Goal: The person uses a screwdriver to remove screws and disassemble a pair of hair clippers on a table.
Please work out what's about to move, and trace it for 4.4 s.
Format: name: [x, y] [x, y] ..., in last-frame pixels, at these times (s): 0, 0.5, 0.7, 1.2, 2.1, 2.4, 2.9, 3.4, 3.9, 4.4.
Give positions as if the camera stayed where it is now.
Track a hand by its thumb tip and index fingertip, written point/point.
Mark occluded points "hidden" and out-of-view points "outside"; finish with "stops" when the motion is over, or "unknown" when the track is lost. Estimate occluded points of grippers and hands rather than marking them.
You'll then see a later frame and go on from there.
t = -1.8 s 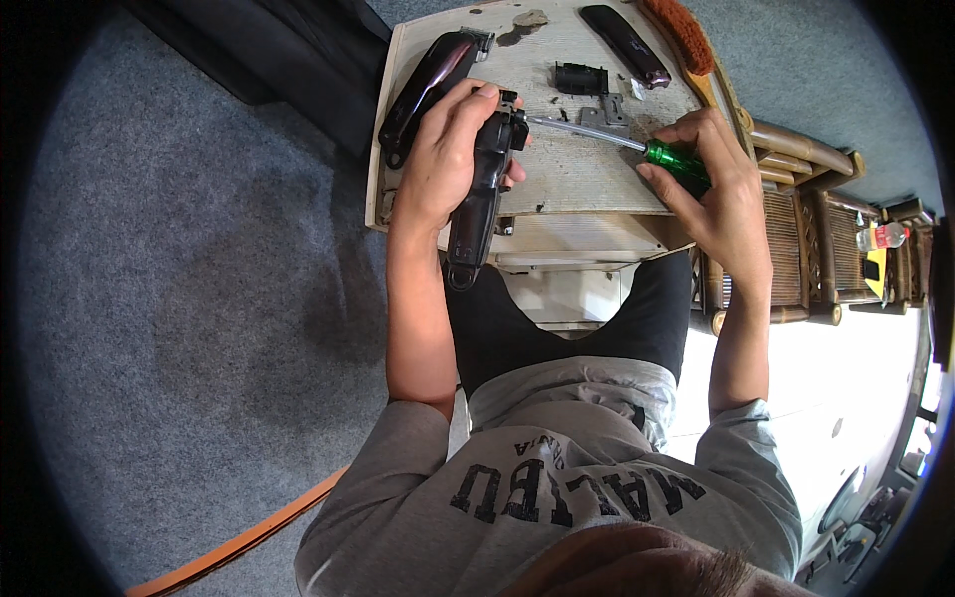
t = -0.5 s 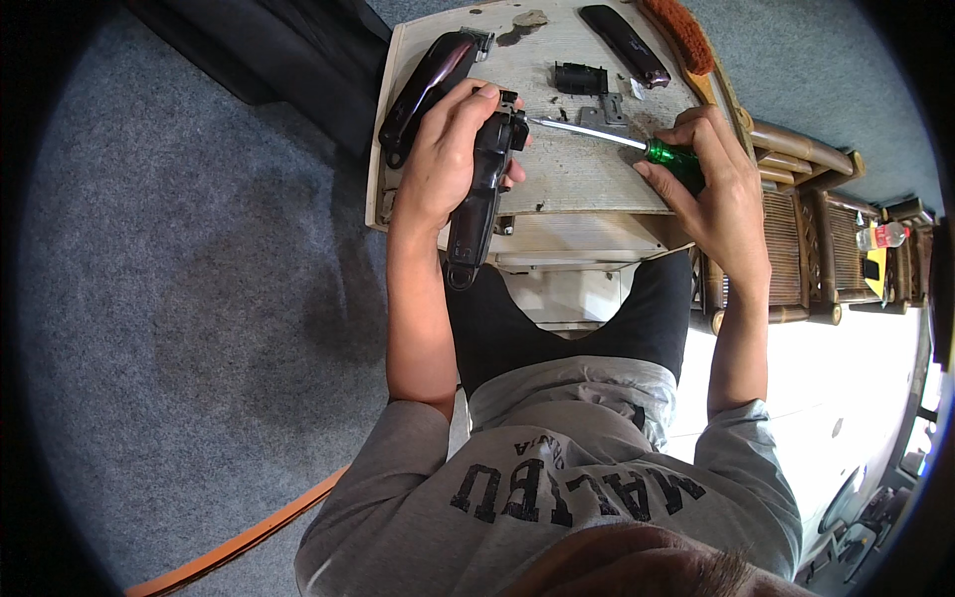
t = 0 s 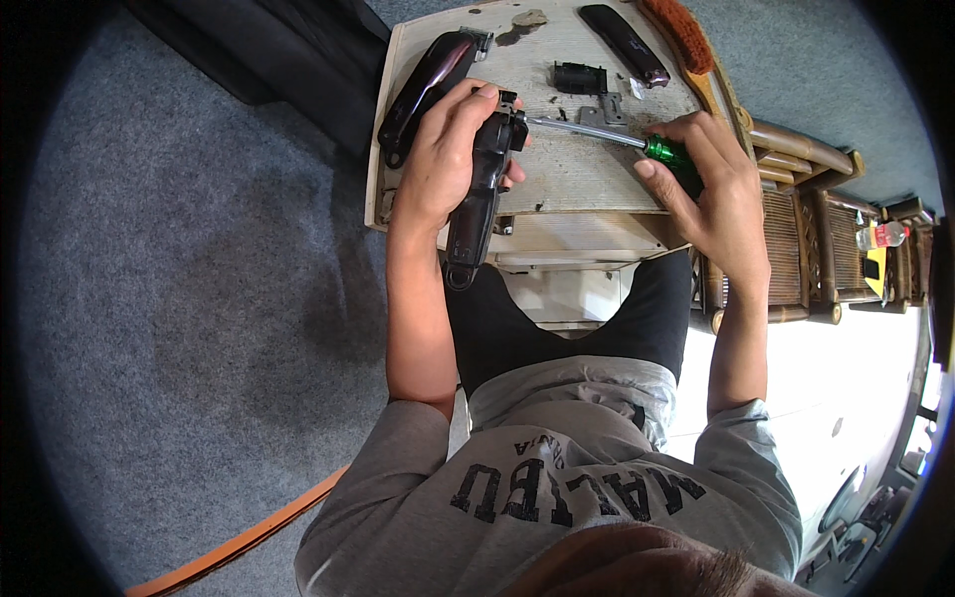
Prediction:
green-handled screwdriver: [655, 148] [657, 147] [656, 149] [658, 147] [656, 144] [656, 148] [655, 149] [657, 147] [658, 149] [681, 141]
right hand: [642, 167]/[669, 144] [643, 165]/[673, 145] [640, 167]/[670, 146] [641, 166]/[672, 146] [639, 163]/[671, 146] [643, 161]/[670, 143] [640, 165]/[668, 145] [641, 168]/[670, 144] [642, 162]/[675, 143] [655, 148]/[680, 132]

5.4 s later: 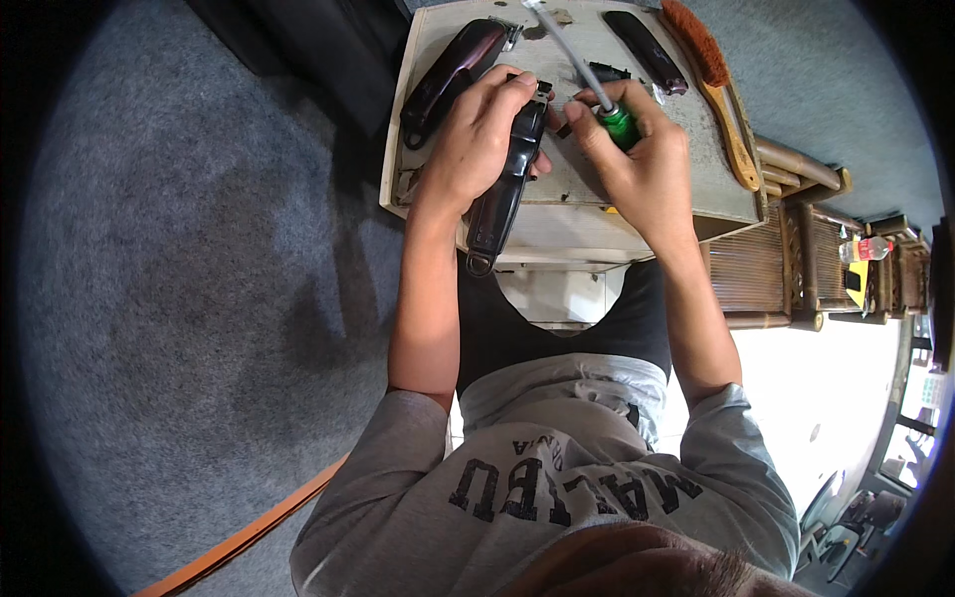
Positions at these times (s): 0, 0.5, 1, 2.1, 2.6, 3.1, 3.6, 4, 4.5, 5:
black hair clipper body: [509, 176] [509, 177] [507, 173] [504, 177] [504, 175] [506, 173] [504, 166] [507, 170] [513, 135] [538, 65]
green-handled screwdriver: [613, 115] [711, 114] [684, 129] [571, 141] [589, 122] [616, 94] [597, 94] [586, 105] [613, 68] [651, 25]
small black clipper lever: [566, 128] [671, 130] hidden [663, 129] stops
small metal bracket: hidden hidden [528, 92] [521, 104] [522, 106] [567, 81] [557, 105] [559, 103] [563, 101] [567, 98]
left hand: [526, 81]/[548, 95] [529, 75]/[547, 103] [507, 59]/[549, 100] [499, 61]/[543, 103] [492, 63]/[545, 98] [510, 71]/[543, 95] [494, 67]/[532, 83] [496, 81]/[537, 77] [564, 42]/[554, 49] [615, 20]/[587, 4]
right hand: [567, 118]/[584, 111] [680, 109]/[686, 102] [635, 112]/[642, 96] [540, 154]/[551, 115] [551, 140]/[561, 110] [588, 103]/[605, 104] [574, 115]/[591, 104] [553, 116]/[557, 92] [582, 76]/[584, 72] [622, 41]/[623, 54]

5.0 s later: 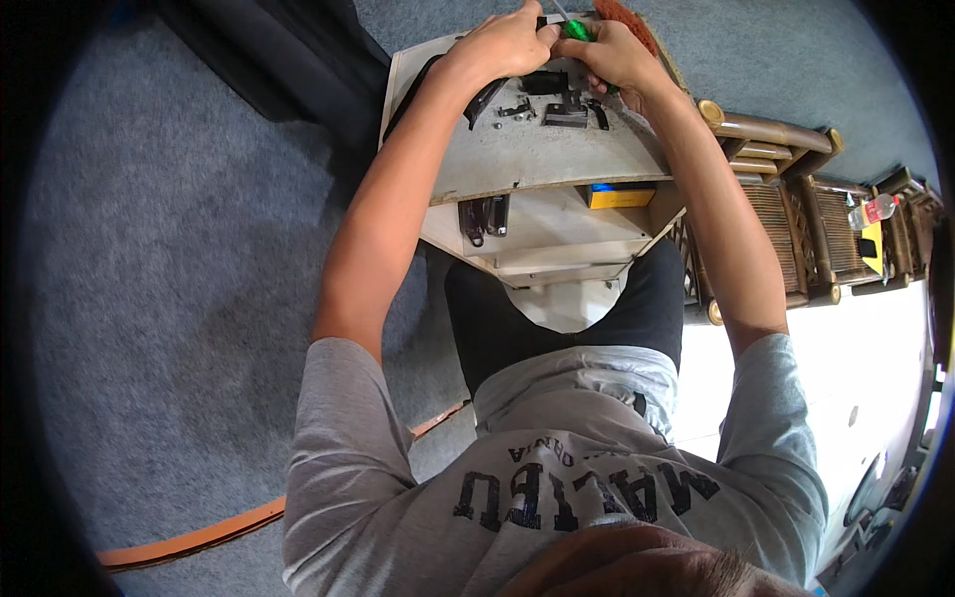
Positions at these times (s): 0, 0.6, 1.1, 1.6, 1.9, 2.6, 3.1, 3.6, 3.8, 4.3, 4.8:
black hair clipper body: [492, 87] [526, 36] [474, 73] [484, 87] [485, 95] [486, 95] [486, 95] [488, 94] [488, 95] [487, 97] [481, 100]
green-handled screwdriver: [573, 28] [580, 26] [578, 28] [557, 33] [551, 38] [552, 38] [545, 37] [557, 33] [560, 31] [564, 32] [570, 30]
left hand: [547, 33]/[526, 24] [540, 51]/[527, 29] [495, 13]/[506, 26] [501, 28]/[518, 37] [505, 36]/[515, 37] [505, 32]/[517, 34] [500, 33]/[510, 29] [511, 36]/[521, 37] [516, 37]/[529, 34] [514, 36]/[534, 36] [523, 35]/[533, 28]
right hand: [550, 50]/[557, 60] [557, 45]/[555, 45] [553, 42]/[560, 37] [536, 49]/[535, 39] [533, 55]/[539, 45] [542, 52]/[545, 45] [535, 52]/[543, 55] [545, 47]/[553, 63] [544, 48]/[551, 65] [534, 54]/[539, 66] [539, 47]/[540, 60]

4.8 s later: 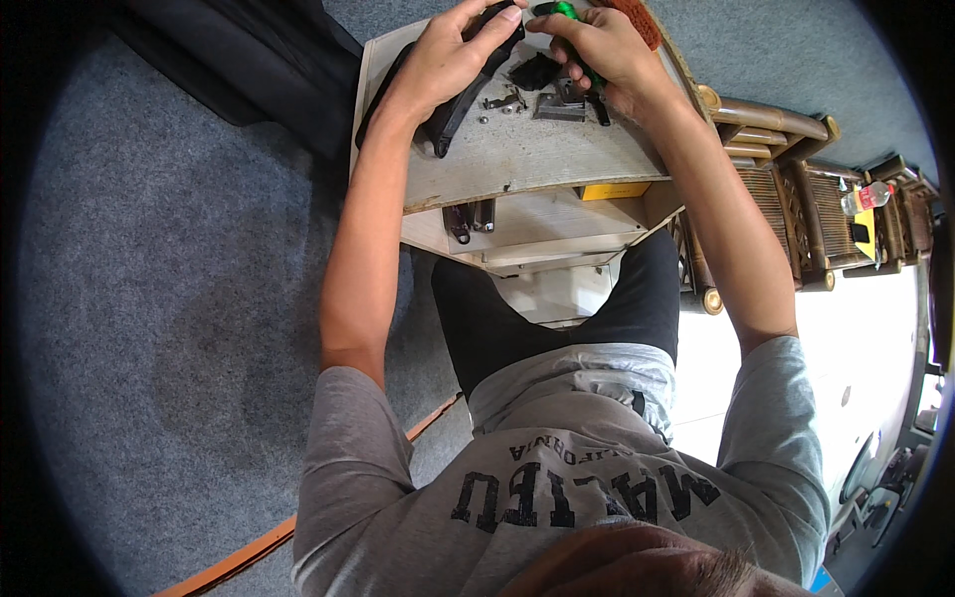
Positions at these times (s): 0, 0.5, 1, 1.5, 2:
black hair clipper body: [466, 93] [506, 30] [434, 89] [458, 65] [450, 65]
left hand: [512, 18]/[522, 11] [524, 50]/[525, 18] [514, 25]/[490, 5] [495, 8]/[488, 22] outside/[486, 15]
right hand: [530, 31]/[530, 45] [552, 11]/[552, 22] [547, 16]/[556, 16] [542, 26]/[554, 28] [538, 25]/[546, 22]

